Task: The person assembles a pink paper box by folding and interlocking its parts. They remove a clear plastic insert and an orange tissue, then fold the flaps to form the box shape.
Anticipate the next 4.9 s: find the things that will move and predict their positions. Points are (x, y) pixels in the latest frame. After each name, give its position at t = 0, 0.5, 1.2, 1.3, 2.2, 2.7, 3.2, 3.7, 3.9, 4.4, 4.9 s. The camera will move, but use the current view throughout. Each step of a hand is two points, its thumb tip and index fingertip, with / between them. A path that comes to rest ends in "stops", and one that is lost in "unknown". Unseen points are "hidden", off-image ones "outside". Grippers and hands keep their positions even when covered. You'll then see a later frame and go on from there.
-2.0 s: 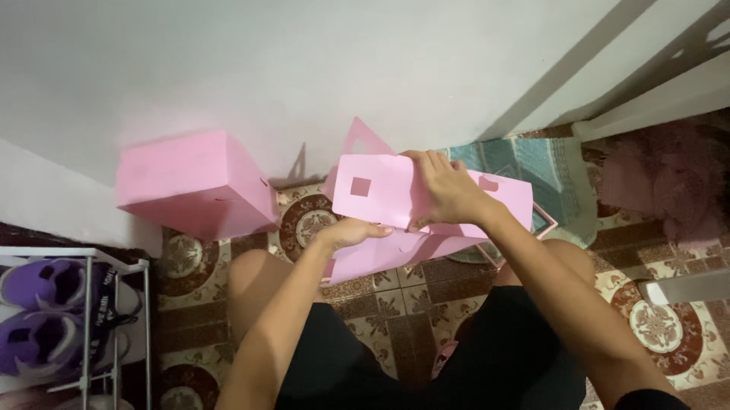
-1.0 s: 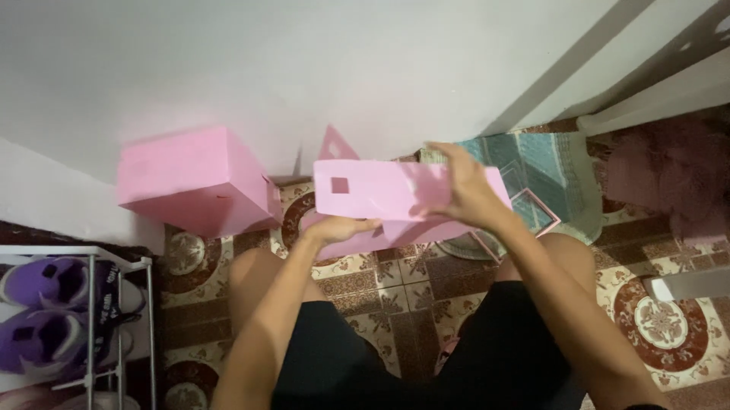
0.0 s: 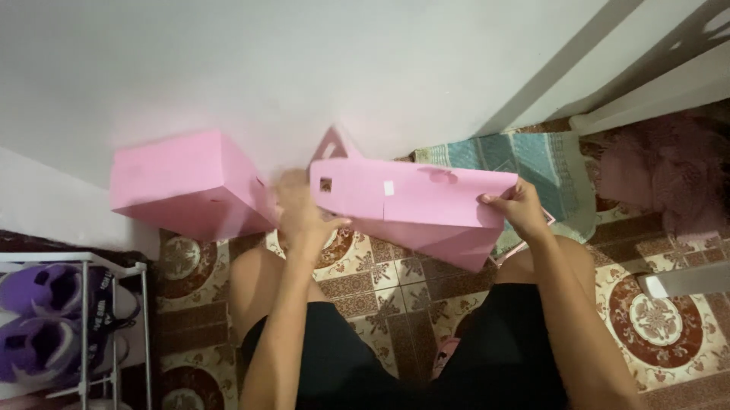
pink foldable box sheet with square cutouts: (413, 205) (423, 207) (387, 237) (387, 237) (382, 236) (373, 240) (374, 248) (370, 253) stops
left hand: (347, 191)/(330, 173) (367, 239)/(395, 221) (338, 260)/(365, 247) (331, 262)/(361, 250) (397, 267)/(390, 216) (390, 266)/(385, 228) (375, 263)/(378, 239) (384, 276)/(379, 240) (387, 271)/(363, 234) (376, 269)/(369, 248) (378, 255)/(373, 250)
right hand: (482, 197)/(485, 186) (510, 228)/(497, 226) (408, 245)/(402, 211) (406, 247)/(399, 216) (399, 253)/(397, 225) (419, 249)/(401, 232) (431, 260)/(450, 215) (414, 262)/(420, 215) (423, 257)/(425, 234) (402, 258)/(397, 241) (410, 264)/(401, 256)

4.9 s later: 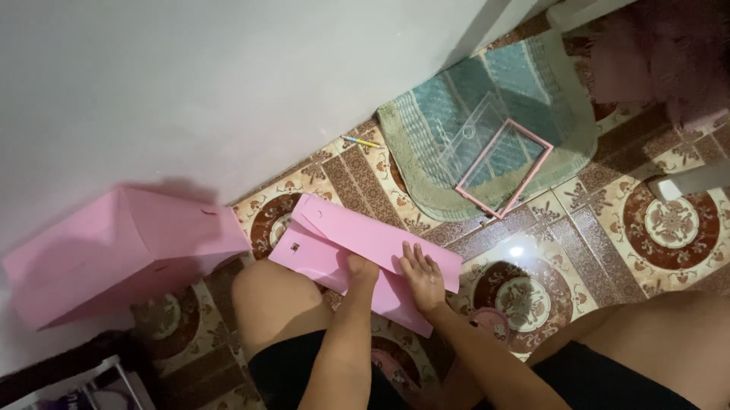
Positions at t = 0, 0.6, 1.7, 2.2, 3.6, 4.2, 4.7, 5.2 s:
pink foldable box sheet with square cutouts: (367, 256) (364, 240) (366, 237) (373, 225) (359, 235) stops
pink storage box: (119, 251) (119, 251) (119, 251) (119, 251) (107, 220) (90, 138) (168, 177) outside
left hand: (374, 246)/(369, 238) (383, 257)/(370, 221) (337, 235)/(319, 257) (320, 206)/(300, 208) (249, 175)/(222, 166) (99, 106)/(60, 117) (170, 111)/(201, 121) (267, 180)/(265, 138)
right hand: (411, 268)/(402, 258) (443, 215)/(441, 188) (423, 208)/(444, 201) (421, 224)/(429, 227) (233, 135)/(252, 101) (217, 82)/(242, 62) (299, 74)/(303, 70) (470, 174)/(426, 178)

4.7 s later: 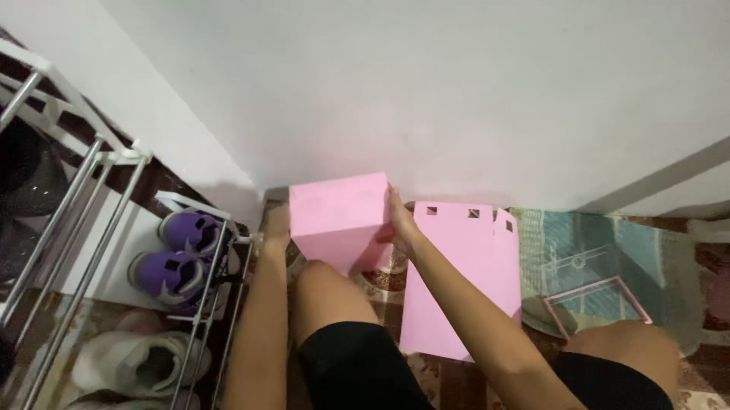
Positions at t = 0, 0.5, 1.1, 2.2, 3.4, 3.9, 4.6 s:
pink storage box: (340, 219) (425, 294) (473, 285) (492, 298) (501, 293) (456, 285) (454, 290)
pink frame with clear plastic door: hidden hidden (492, 199) (498, 291) (517, 290) (519, 300) (517, 311)
crumpled orange tissue: hidden hidden hidden (501, 309) (471, 288) hidden hidden
left hand: (289, 194)/(302, 206) (386, 239)/(379, 216) (411, 258)/(426, 262) (451, 344)/(424, 270) (476, 354)/(431, 273) (464, 342)/(453, 287) (459, 343)/(456, 293)
right hand: (398, 185)/(395, 184) (523, 272)/(481, 277) (525, 375)/(542, 316) (518, 310)/(516, 308) (531, 286)/(517, 279) (475, 317)/(481, 308) (479, 336)/(480, 339)

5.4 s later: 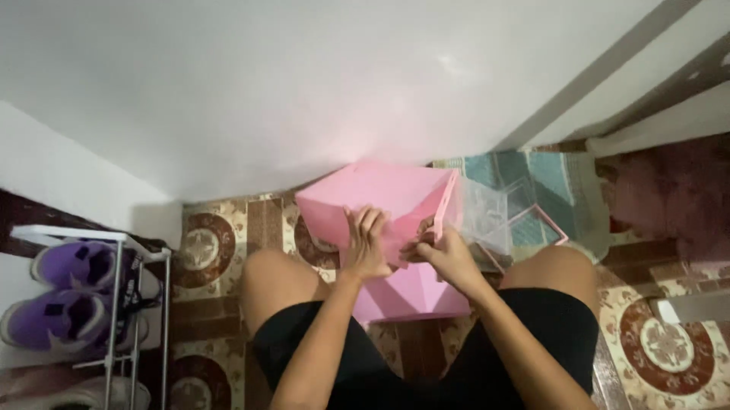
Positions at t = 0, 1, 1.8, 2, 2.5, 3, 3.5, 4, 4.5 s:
pink storage box: (379, 211) (376, 231) (371, 240) (370, 247) (359, 242) (359, 231) (367, 238) (360, 232) (363, 230)
pink frame with clear plastic door: (451, 216) (433, 200) (416, 212) (406, 211) (527, 220) (522, 241) (512, 232) stops
crumpled orange tissue: hidden hidden hidden hidden hidden (355, 226) (364, 218) (376, 207) (533, 166)
left hand: (405, 258)/(381, 211) (413, 197)/(377, 156) (378, 177)/(378, 172) (371, 172)/(371, 163) (353, 200)/(339, 179) (350, 196)/(350, 163) (362, 207)/(370, 180) (347, 190)/(348, 160) (348, 189)/(351, 161)
right hand: (417, 240)/(418, 235) (448, 230)/(440, 233) (431, 240)/(425, 243) (424, 254)/(416, 248) (512, 210)/(517, 215) (488, 214)/(500, 213) (351, 245)/(341, 229) (374, 246)/(396, 234) (539, 187)/(539, 178)

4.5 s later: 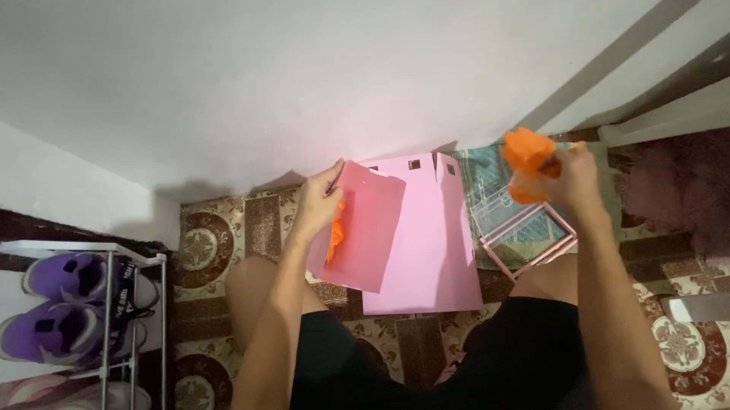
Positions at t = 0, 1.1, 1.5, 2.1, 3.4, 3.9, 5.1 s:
pink storage box: (356, 228) (356, 227) (353, 233) (334, 228) (341, 212) (246, 209) (291, 226)
crumpled orange tissue: (529, 163) (393, 230) stops
crumpled orange tissue: (335, 233) (332, 241) (346, 229) (373, 204) (482, 199) stops
left hand: (339, 186)/(340, 157) (346, 188)/(346, 170) (359, 198)/(363, 189) (322, 181)/(319, 166) (313, 191)/(311, 176) (95, 270)/(134, 254) (257, 238)/(225, 244)
right hand: (538, 175)/(539, 165) (504, 219)/(508, 214) (347, 248)/(342, 245) (439, 187)/(432, 185) (348, 269)/(338, 269) (360, 164)/(355, 172) (304, 219)/(329, 181)

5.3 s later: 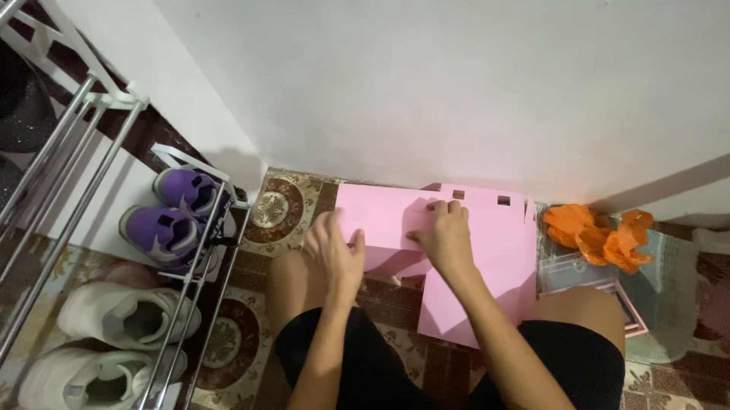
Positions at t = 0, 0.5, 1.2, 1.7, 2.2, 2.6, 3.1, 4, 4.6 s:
left hand: (360, 231)/(324, 210) (377, 235)/(345, 212) (376, 252)/(343, 214) (372, 255)/(342, 212) (373, 256)/(347, 207) (374, 257)/(355, 207) (370, 249)/(348, 205) (356, 255)/(359, 249) (349, 217)/(348, 191)
right hand: (409, 234)/(432, 206) (408, 237)/(436, 211) (401, 243)/(423, 209) (406, 230)/(420, 217) (394, 226)/(415, 222) (400, 222)/(401, 221) (399, 228)/(404, 219) (408, 255)/(404, 195) (445, 165)/(441, 184)

